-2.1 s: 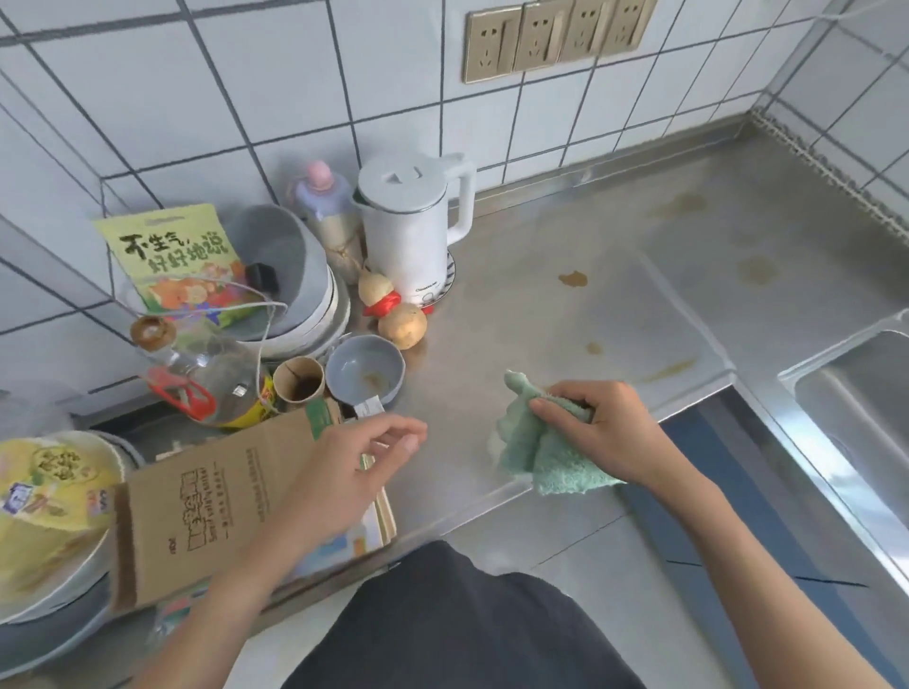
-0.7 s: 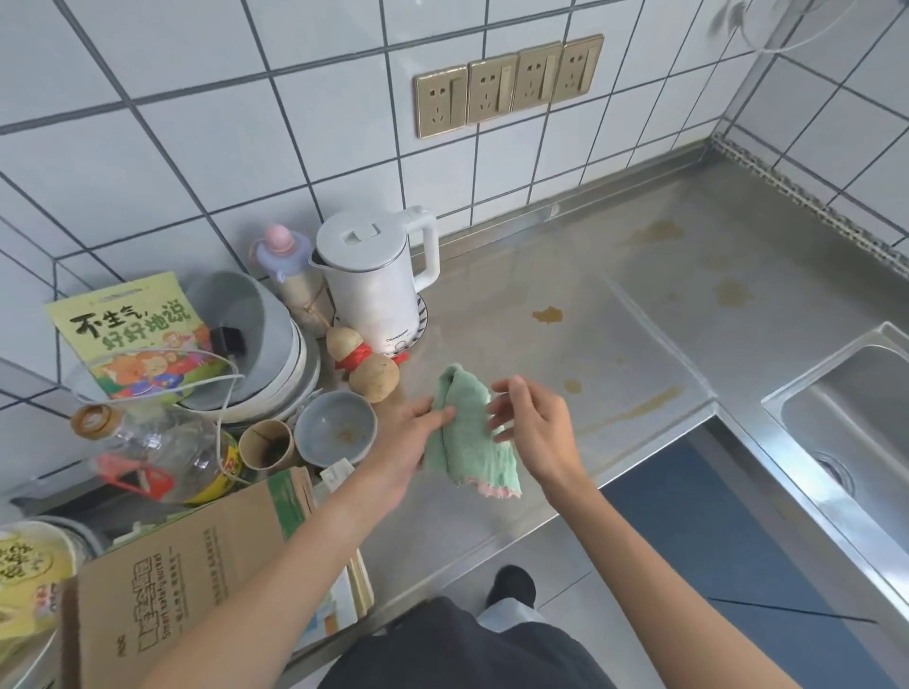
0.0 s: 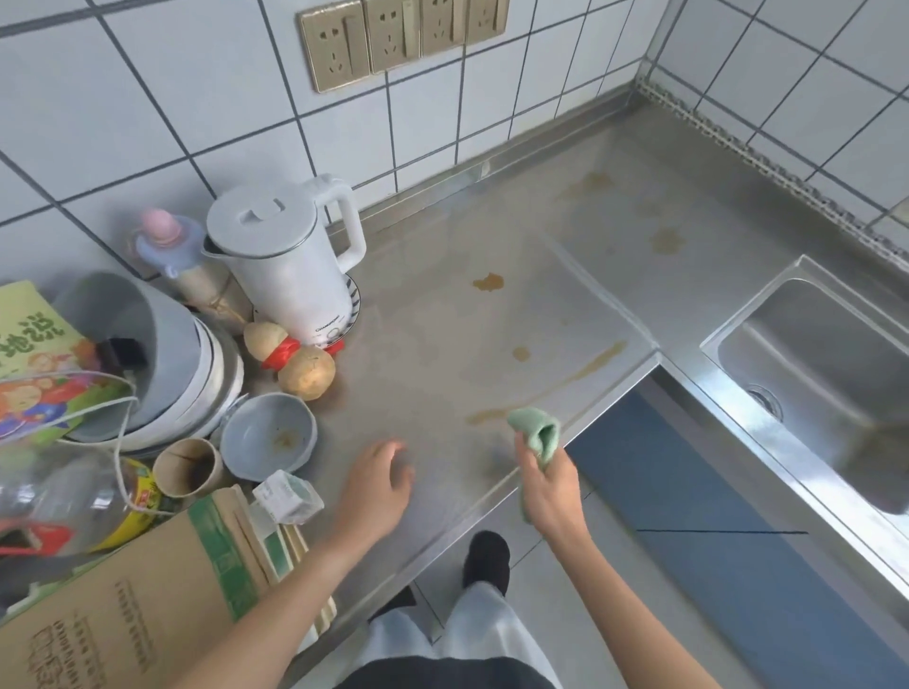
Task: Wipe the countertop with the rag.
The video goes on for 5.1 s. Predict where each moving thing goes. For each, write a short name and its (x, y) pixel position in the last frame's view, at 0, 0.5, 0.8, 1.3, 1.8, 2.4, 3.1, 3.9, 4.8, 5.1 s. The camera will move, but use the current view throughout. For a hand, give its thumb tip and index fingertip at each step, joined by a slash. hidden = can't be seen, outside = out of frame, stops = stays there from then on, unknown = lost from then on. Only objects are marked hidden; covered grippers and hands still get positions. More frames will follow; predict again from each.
light green rag: (537, 440) (523, 455) (461, 493) (450, 440) (443, 357) (411, 316) (453, 385) (539, 429) (629, 339) (588, 394)
left hand: (406, 465)/(401, 444) (409, 478)/(397, 443) (393, 472)/(391, 439) (388, 443)/(379, 417) (385, 442)/(374, 414) (383, 440)/(375, 415) (382, 442)/(381, 421) (442, 367)/(409, 345) stops
right hand: (516, 433)/(511, 437) (486, 482)/(500, 441) (426, 529)/(428, 484) (416, 457)/(420, 423) (406, 370)/(412, 344) (377, 329)/(377, 305) (420, 403)/(421, 372) (523, 459)/(513, 418) (603, 347)/(604, 328) (574, 423)/(560, 387)

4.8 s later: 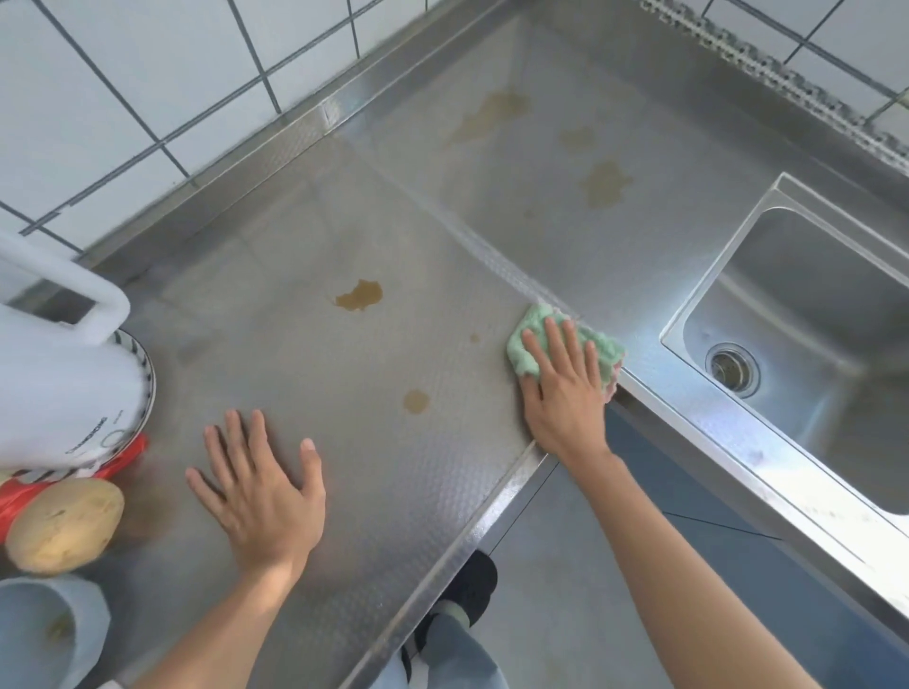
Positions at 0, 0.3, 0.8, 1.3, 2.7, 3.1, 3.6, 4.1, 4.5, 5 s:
light green rag: (564, 351) (514, 444) (529, 323) (543, 358) (493, 352) (407, 355) (453, 254) (426, 300) (324, 268) (377, 206)
left hand: (300, 449)/(249, 421) (301, 450)/(250, 422) (302, 450)/(251, 423) (301, 450)/(249, 422) (302, 448)/(251, 421) (301, 445)/(252, 423) (264, 377)/(211, 361) stops
right hand: (528, 369)/(530, 335) (500, 490)/(475, 441) (488, 338)/(489, 305) (516, 370)/(509, 333) (476, 375)/(461, 336) (385, 397)/(368, 357) (419, 277)/(419, 244) (424, 335)/(398, 305) (292, 306)/(287, 270) (346, 224)/(347, 196)

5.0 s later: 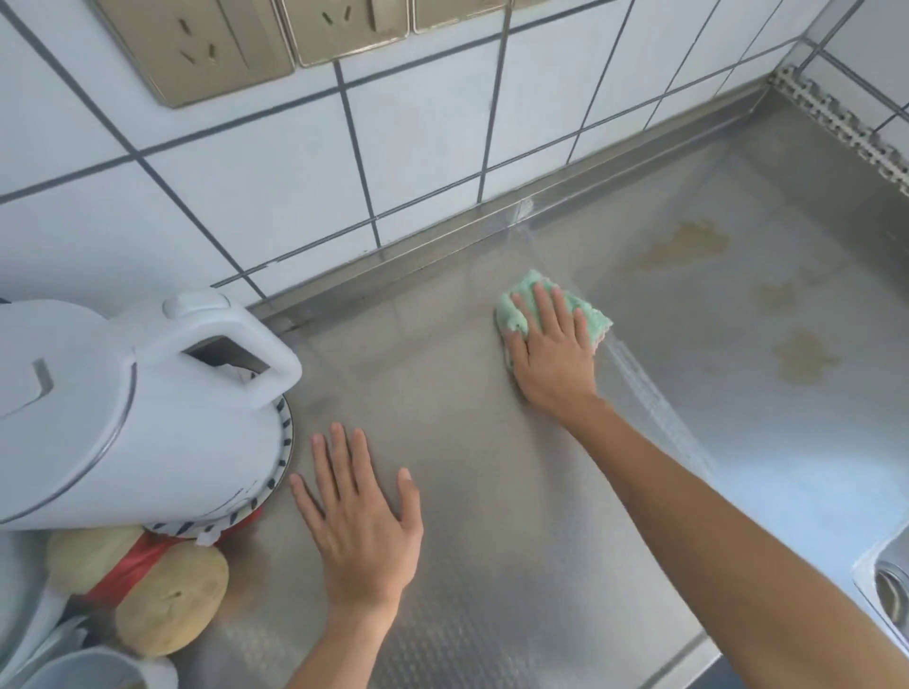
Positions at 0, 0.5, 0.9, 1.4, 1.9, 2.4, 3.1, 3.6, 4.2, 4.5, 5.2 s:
light green rag: (550, 320) (518, 440) (500, 378) (703, 512) (663, 570) (643, 446) (656, 435) (750, 400) (744, 524) (788, 443) (868, 412)
left hand: (393, 473)/(346, 437) (392, 473)/(347, 436) (392, 475)/(346, 437) (394, 474)/(352, 439) (526, 457)/(519, 412) (558, 442)/(522, 400) (562, 442)/(523, 397) (559, 442)/(521, 398) (558, 442)/(521, 399) (557, 442)/(522, 400) (659, 377)/(610, 344)
right hand: (514, 330)/(518, 298) (509, 482)/(484, 439) (456, 398)/(463, 358) (666, 511)/(674, 463) (634, 610)/(622, 548) (604, 472)/(603, 425) (621, 464)/(616, 416) (711, 417)/(707, 377) (718, 563)/(705, 503) (732, 436)/(751, 403) (815, 411)/(822, 378)

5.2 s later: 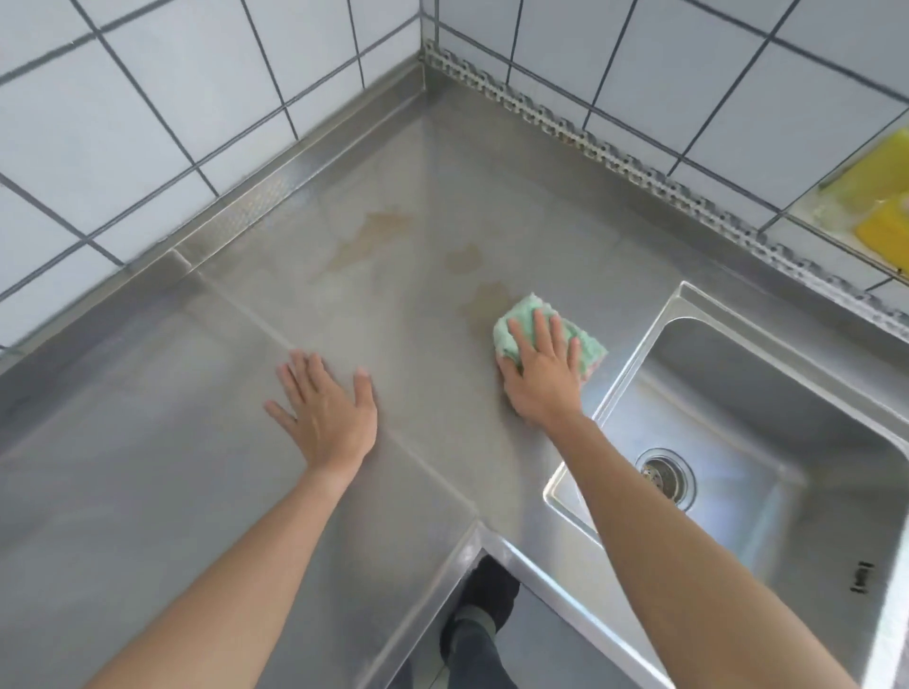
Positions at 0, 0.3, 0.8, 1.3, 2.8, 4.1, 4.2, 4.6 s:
light green rag: (547, 341) (480, 418) (531, 274) (561, 313) (405, 277) (441, 315) (439, 290) (422, 352)
left hand: (356, 375)/(308, 359) (375, 372)/(309, 363) (373, 372)/(307, 362) (373, 372)/(306, 361) (285, 363)/(248, 340) (284, 363)/(248, 339) (284, 363)/(248, 339) (289, 361)/(261, 336)
right hand: (504, 355)/(511, 322) (460, 461)/(439, 416) (487, 292)/(494, 260) (540, 346)/(527, 314) (375, 305)/(374, 269) (434, 351)/(411, 318) (418, 322)/(407, 287) (409, 391)/(386, 355)

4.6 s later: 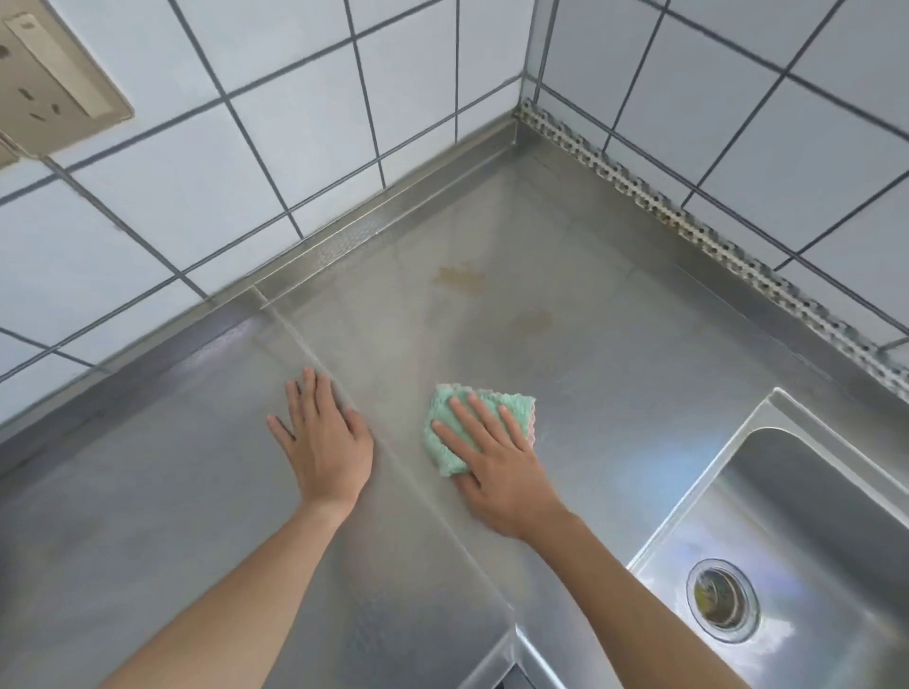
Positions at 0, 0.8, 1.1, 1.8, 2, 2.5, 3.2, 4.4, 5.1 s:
light green rag: (479, 426) (544, 371) (621, 291) (554, 254) (470, 258) (592, 248) (437, 306) (569, 326) (554, 381)
left hand: (344, 413)/(321, 382) (446, 372)/(400, 348) stops
right hand: (460, 468)/(441, 423) (525, 409)/(511, 369) (583, 302)/(590, 273) (521, 269)/(524, 241) (435, 279)/(433, 248) (567, 268)/(564, 238) (434, 343)/(409, 316) (556, 356)/(539, 329) (541, 416)/(521, 377)

